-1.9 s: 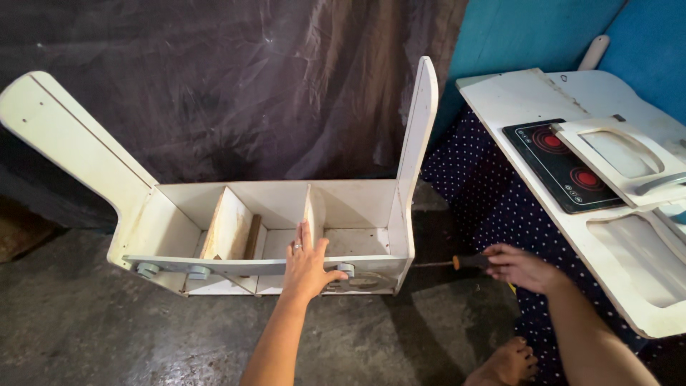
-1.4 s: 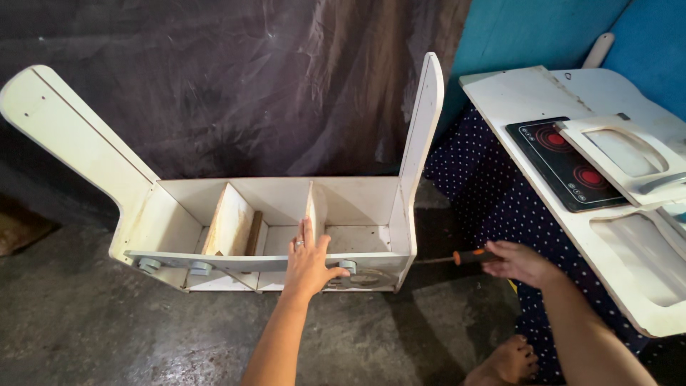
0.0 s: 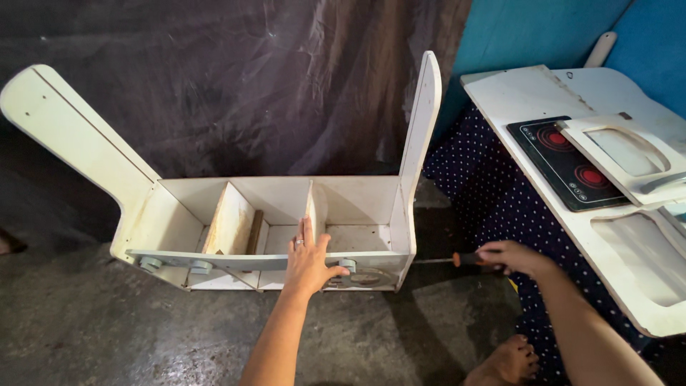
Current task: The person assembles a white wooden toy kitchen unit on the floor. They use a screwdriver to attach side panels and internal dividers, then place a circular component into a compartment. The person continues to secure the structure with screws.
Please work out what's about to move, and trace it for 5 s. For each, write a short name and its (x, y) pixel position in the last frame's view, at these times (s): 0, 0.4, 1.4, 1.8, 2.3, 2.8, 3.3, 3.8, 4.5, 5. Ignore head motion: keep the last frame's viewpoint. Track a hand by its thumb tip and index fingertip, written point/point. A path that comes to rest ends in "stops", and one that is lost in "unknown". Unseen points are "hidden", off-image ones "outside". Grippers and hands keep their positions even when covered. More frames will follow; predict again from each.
white wooden toy kitchen unit: (277, 227) (277, 227) (280, 238) (279, 225) (304, 238) (306, 237) (319, 231) (351, 220) (353, 234) (408, 201)
orange and black screwdriver: (459, 259) (462, 265) (424, 217) (410, 201) (431, 164) (331, 256) (331, 248) (369, 232) (409, 219) (539, 218)
left hand: (348, 274)/(327, 239) (348, 274)/(327, 239) (231, 238)/(215, 235) (232, 232)/(233, 228) (294, 268)/(280, 250) (219, 284)/(174, 285) (225, 299)/(217, 299) (284, 285)/(268, 285) (283, 289)/(270, 295) (497, 224)/(481, 209)
right hand: (481, 254)/(479, 256) (484, 257)/(494, 278) (414, 235)/(433, 237) (417, 219)/(426, 213) (437, 178)/(443, 174) (328, 265)/(337, 253) (331, 261)/(340, 247) (373, 248)/(376, 232) (396, 230)/(404, 230) (521, 225)/(513, 212)

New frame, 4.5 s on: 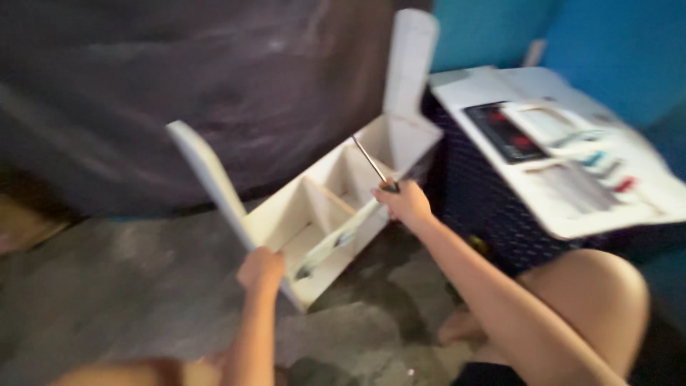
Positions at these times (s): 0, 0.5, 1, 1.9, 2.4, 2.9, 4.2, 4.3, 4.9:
white wooden toy kitchen unit: (341, 204) (387, 172) (387, 172) (387, 172) (387, 172) (387, 172) (358, 186) stops
orange and black screwdriver: (388, 184) (487, 174) (537, 169) (531, 149) (515, 154) (435, 196) (299, 288) (300, 287) (304, 293)
small metal screw: hidden hidden hidden (606, 169) (543, 169) (451, 168) (303, 271) stops
left hand: (282, 252)/(269, 259) (456, 179)/(444, 171) (550, 158)/(538, 149) (554, 166)/(542, 148) (533, 161)/(528, 152) (445, 180)/(448, 184) (299, 273)/(300, 274) (299, 272)/(300, 274) (301, 278)/(299, 278)
right hand: (377, 194)/(385, 196) (474, 179)/(469, 172) (663, 159)/(654, 149) (614, 167)/(604, 159) (667, 143)/(656, 141) (458, 166)/(454, 161) (319, 256)/(313, 250) (319, 256)/(314, 250) (324, 261)/(320, 257)

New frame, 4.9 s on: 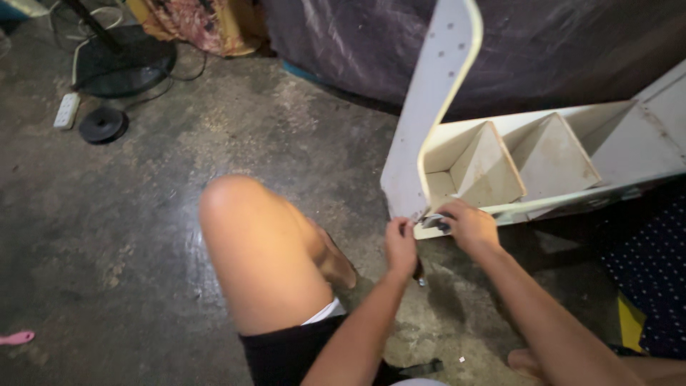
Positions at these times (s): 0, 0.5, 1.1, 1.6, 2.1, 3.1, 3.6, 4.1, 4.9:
white wooden toy kitchen unit: (528, 172) (508, 172) (512, 175) (512, 175) (512, 175) (528, 172) (541, 171) (536, 171) (532, 170)
left hand: (409, 222)/(407, 220) (421, 223)/(418, 221) (424, 225)/(421, 223) (407, 221)/(405, 220) stops

